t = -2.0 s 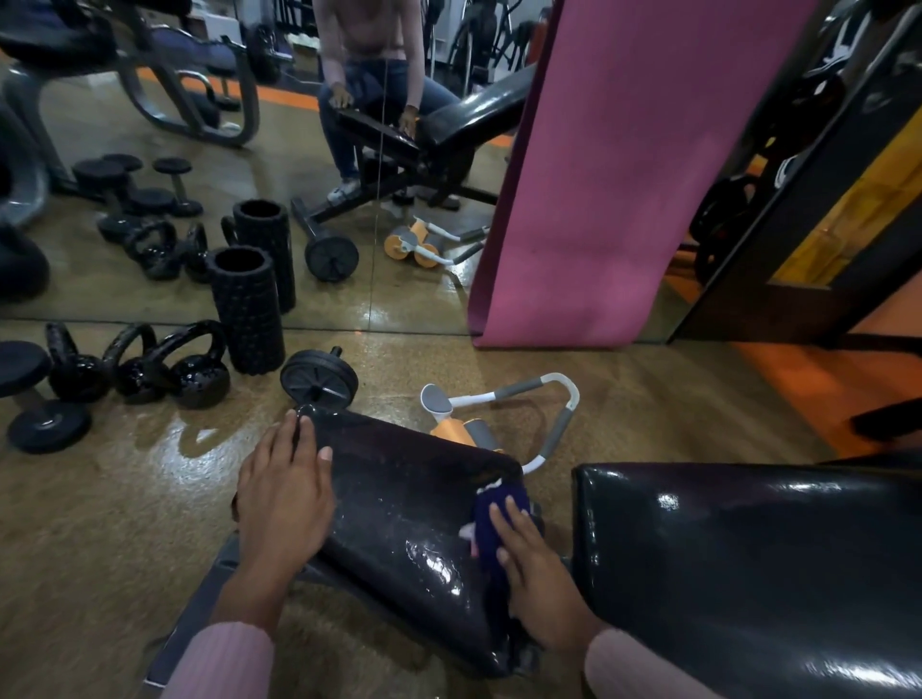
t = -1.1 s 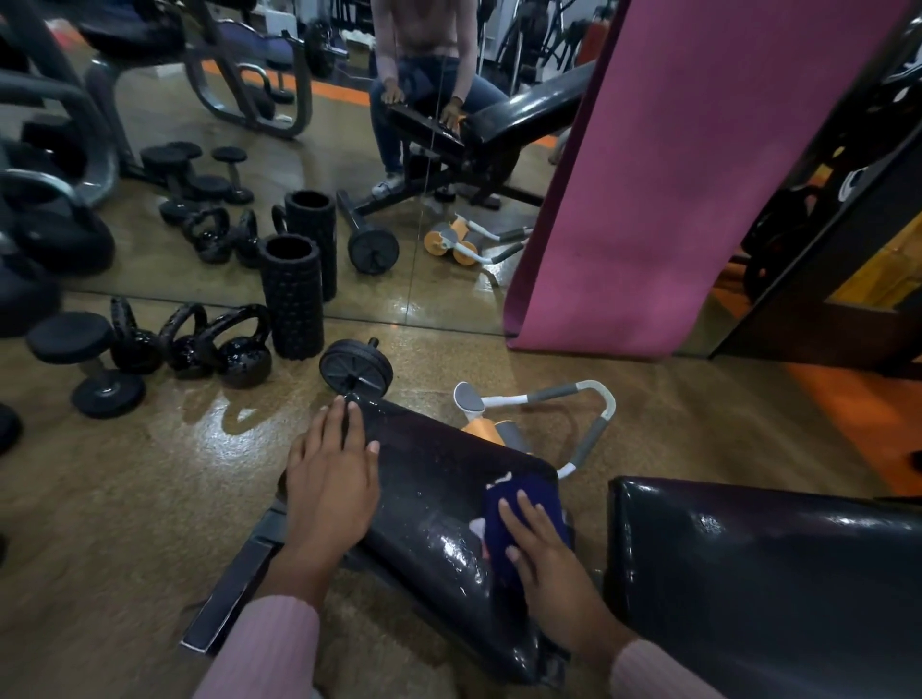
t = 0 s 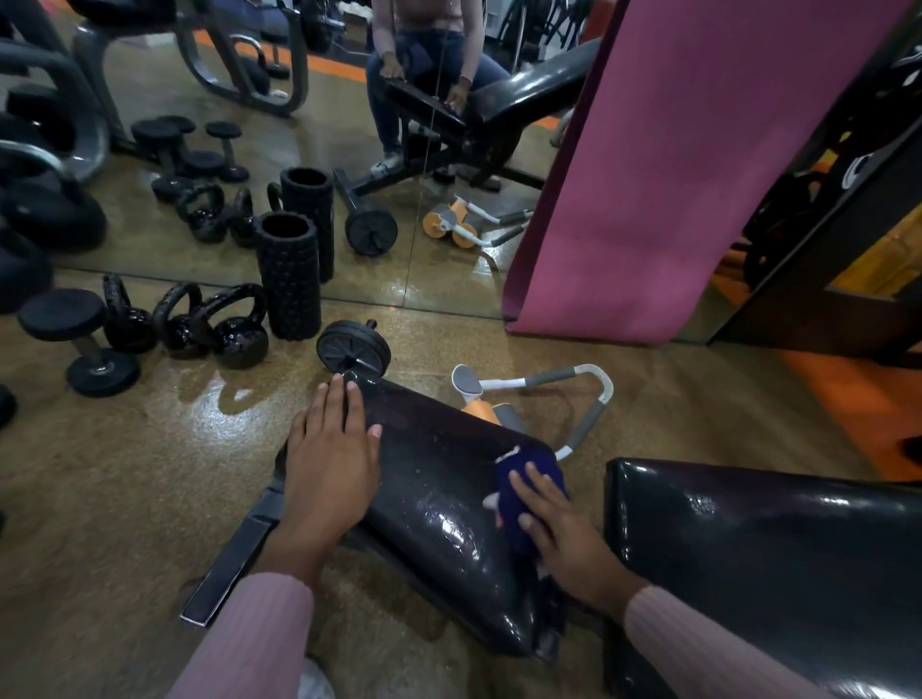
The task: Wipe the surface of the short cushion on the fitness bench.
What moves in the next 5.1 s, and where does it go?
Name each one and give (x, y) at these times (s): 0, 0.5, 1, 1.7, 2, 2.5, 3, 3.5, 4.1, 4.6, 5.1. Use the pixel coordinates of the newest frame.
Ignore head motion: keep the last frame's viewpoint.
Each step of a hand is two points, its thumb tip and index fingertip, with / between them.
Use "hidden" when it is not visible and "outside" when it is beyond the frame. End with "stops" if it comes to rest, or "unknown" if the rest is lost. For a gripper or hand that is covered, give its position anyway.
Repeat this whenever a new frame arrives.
dark blue cleaning cloth: (529, 486) (527, 485) (530, 493) (517, 438) (508, 456) (476, 476) (505, 472) (499, 485) (523, 482) (509, 502) (497, 514)
right hand: (524, 512)/(513, 468) (526, 507)/(514, 466) (529, 521)/(521, 478) (500, 438)/(500, 407) (493, 474)/(488, 434) (464, 508)/(453, 460) (484, 493)/(487, 447) (479, 502)/(489, 452) (496, 497)/(513, 456) (485, 518)/(497, 469) (474, 525)/(483, 474)

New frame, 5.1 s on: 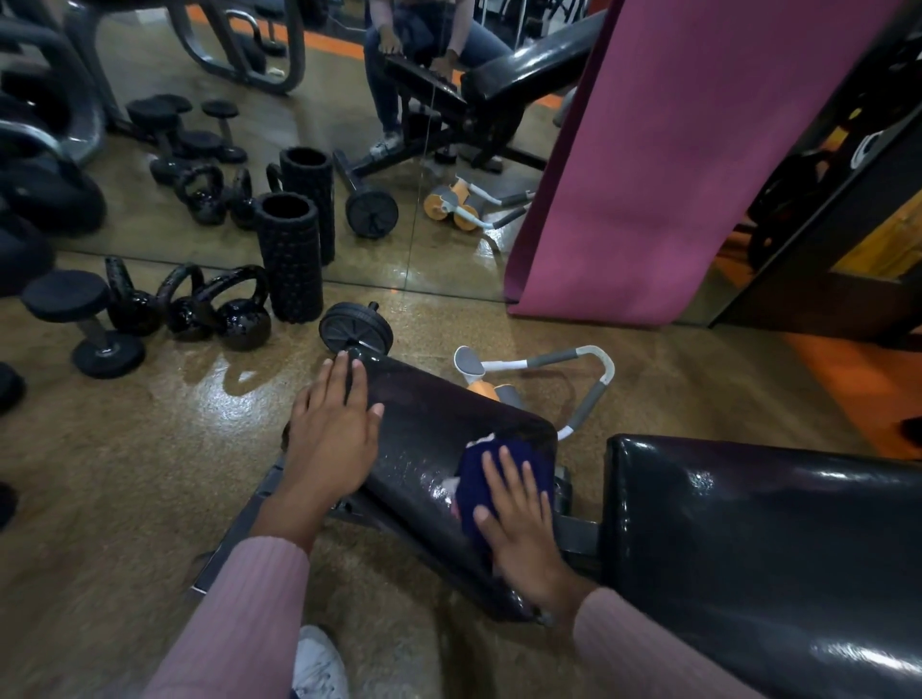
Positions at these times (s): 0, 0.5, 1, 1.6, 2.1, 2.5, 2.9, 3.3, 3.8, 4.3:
dark blue cleaning cloth: (500, 487) (503, 493) (496, 507) (515, 488) (506, 495) (483, 525) (431, 478) (464, 451) (470, 453) (466, 464)
right hand: (477, 498)/(486, 450) (481, 503)/(492, 456) (472, 527)/(486, 473) (490, 493)/(508, 450) (482, 506)/(496, 458) (463, 552)/(460, 498) (400, 508)/(399, 451) (434, 458)/(442, 410) (432, 462)/(445, 414) (434, 473)/(443, 424)

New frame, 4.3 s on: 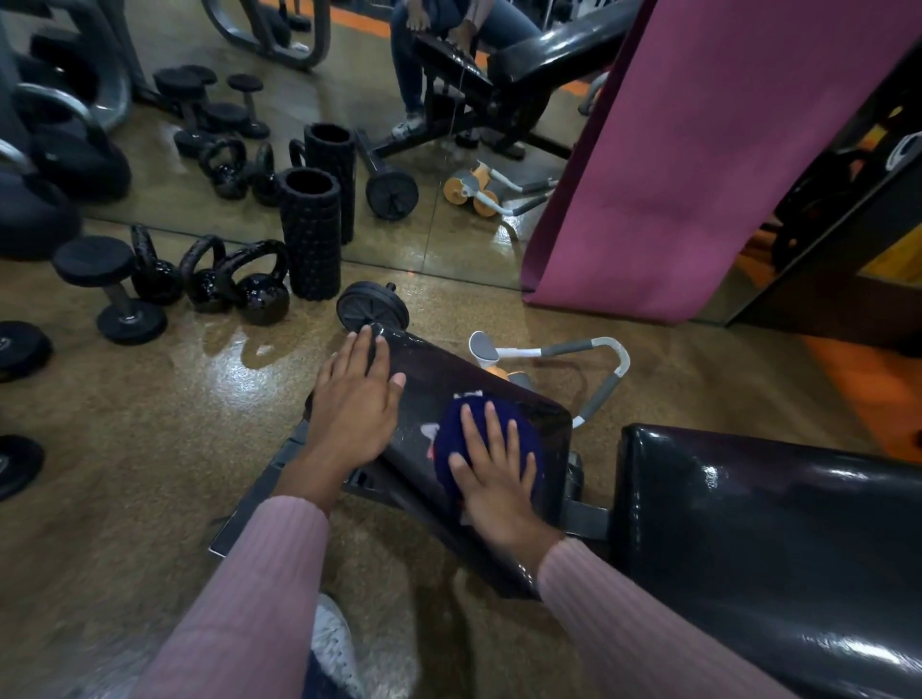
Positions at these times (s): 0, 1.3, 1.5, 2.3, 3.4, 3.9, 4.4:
dark blue cleaning cloth: (484, 442) (406, 430) (443, 444) (410, 412) (343, 384) (386, 397) (371, 405)
left hand: (397, 370)/(378, 332) (378, 347)/(377, 331) (382, 350)/(378, 332) (437, 401)/(423, 352) (383, 377)/(351, 328) (427, 396)/(399, 346) (414, 408)/(386, 354)
right hand: (452, 450)/(462, 403) (366, 471)/(354, 410) (420, 460)/(418, 409) (484, 438)/(489, 398) (536, 486)/(542, 445) stops

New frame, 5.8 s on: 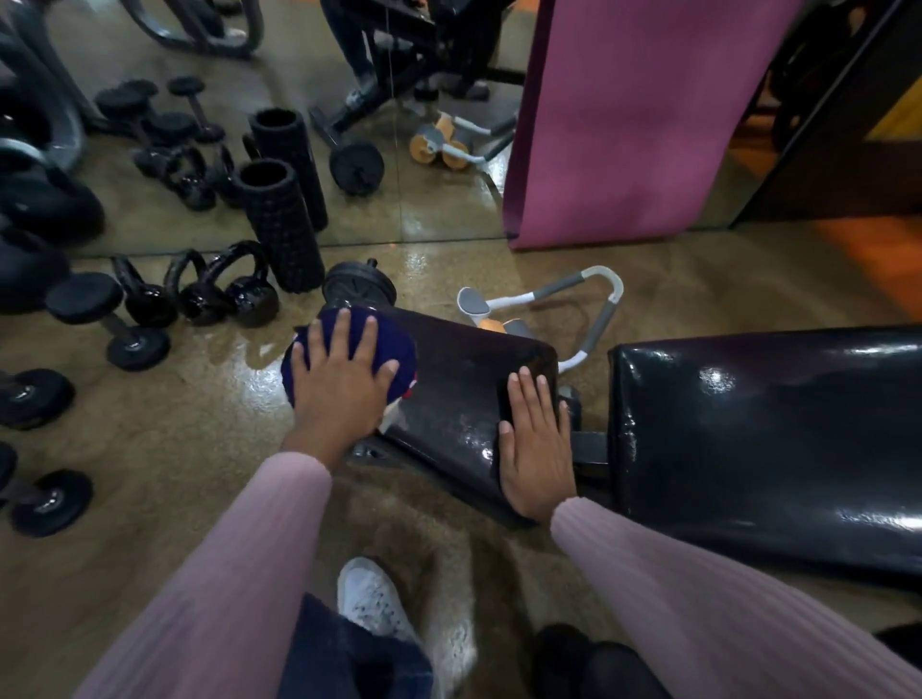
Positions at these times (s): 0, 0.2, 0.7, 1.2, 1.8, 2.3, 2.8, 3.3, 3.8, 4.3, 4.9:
dark blue cleaning cloth: (351, 360) (414, 406) (404, 389) (413, 375) (420, 341) (432, 373) (491, 412) (535, 473) (504, 471) (392, 412) (366, 390)
left hand: (391, 358)/(367, 312) (457, 414)/(443, 360) (450, 398)/(435, 346) (457, 382)/(446, 333) (461, 339)/(448, 310) (466, 362)/(450, 326) (340, 355)/(354, 324) (339, 360)/(355, 324) (321, 343)/(334, 324) (313, 325)/(327, 310) (296, 330)/(310, 320)
right hand: (511, 420)/(518, 375) (513, 422)/(518, 376) (513, 421)/(517, 377) (515, 421)/(521, 376) (515, 420)/(527, 375) (490, 384)/(496, 341) (467, 431)/(460, 385) (520, 487)/(515, 441) (520, 554)/(461, 497) (398, 470)/(377, 453) (365, 448)/(341, 429)

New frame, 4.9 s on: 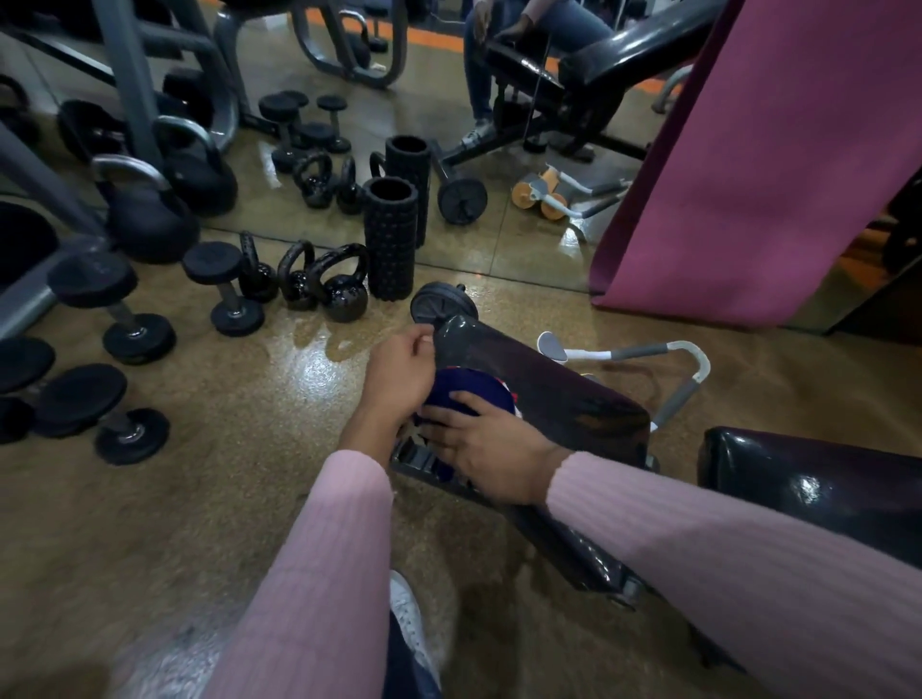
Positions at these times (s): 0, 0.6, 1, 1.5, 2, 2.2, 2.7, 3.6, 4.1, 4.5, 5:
dark blue cleaning cloth: (467, 405) (454, 405) (481, 408) (488, 421) (483, 425) (485, 446) (518, 467) (549, 497) (579, 525) (606, 552) (679, 573)
left hand: (424, 334)/(434, 328) (402, 304)/(435, 328) (469, 359)/(448, 330) (483, 371)/(459, 332) (457, 378)/(465, 342) (456, 359)/(471, 326) (458, 362)/(472, 327) (468, 373)/(469, 329) (469, 373)/(471, 329) (482, 378)/(493, 334) (539, 430)/(533, 397)
right hand: (455, 461)/(433, 437) (454, 467)/(447, 458) (472, 466)/(445, 448) (492, 481)/(458, 458) (481, 480)/(442, 440) (484, 505)/(457, 476) (537, 522)/(496, 492) (583, 565)/(543, 539) (604, 596)/(571, 572) (653, 656)/(640, 639) (672, 632)/(646, 613)

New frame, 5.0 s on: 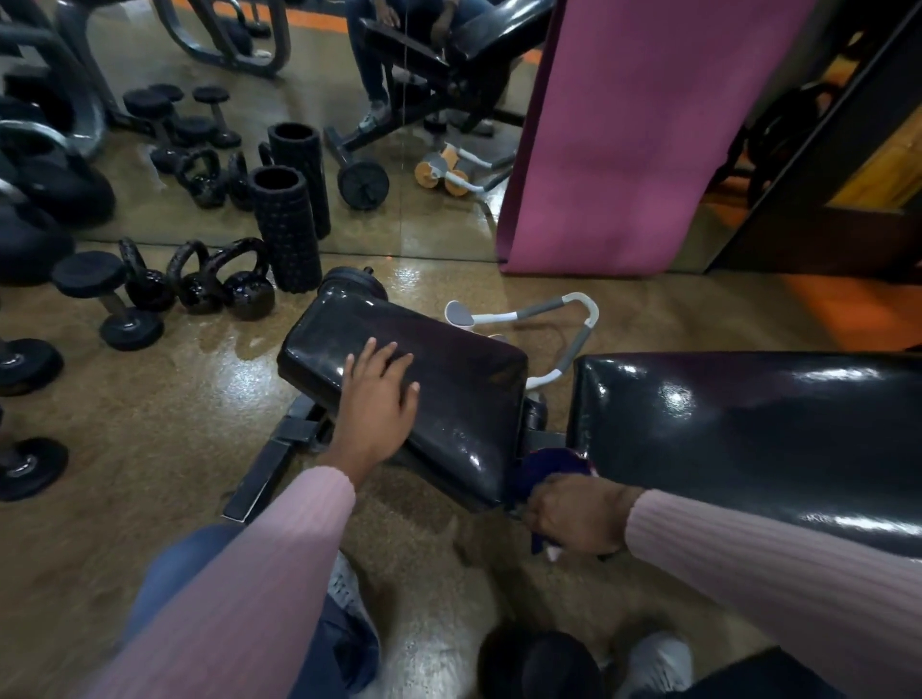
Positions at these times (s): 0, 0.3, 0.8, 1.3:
dark blue cleaning cloth: (550, 478) (617, 461) (587, 566) (617, 638)
left hand: (412, 378)/(407, 351) (528, 428)/(534, 398) (603, 494)/(601, 526) (617, 626)/(634, 581)
right hand: (545, 526)/(528, 518) (600, 484)/(580, 470) (603, 557)/(584, 524) (646, 642)/(636, 620)

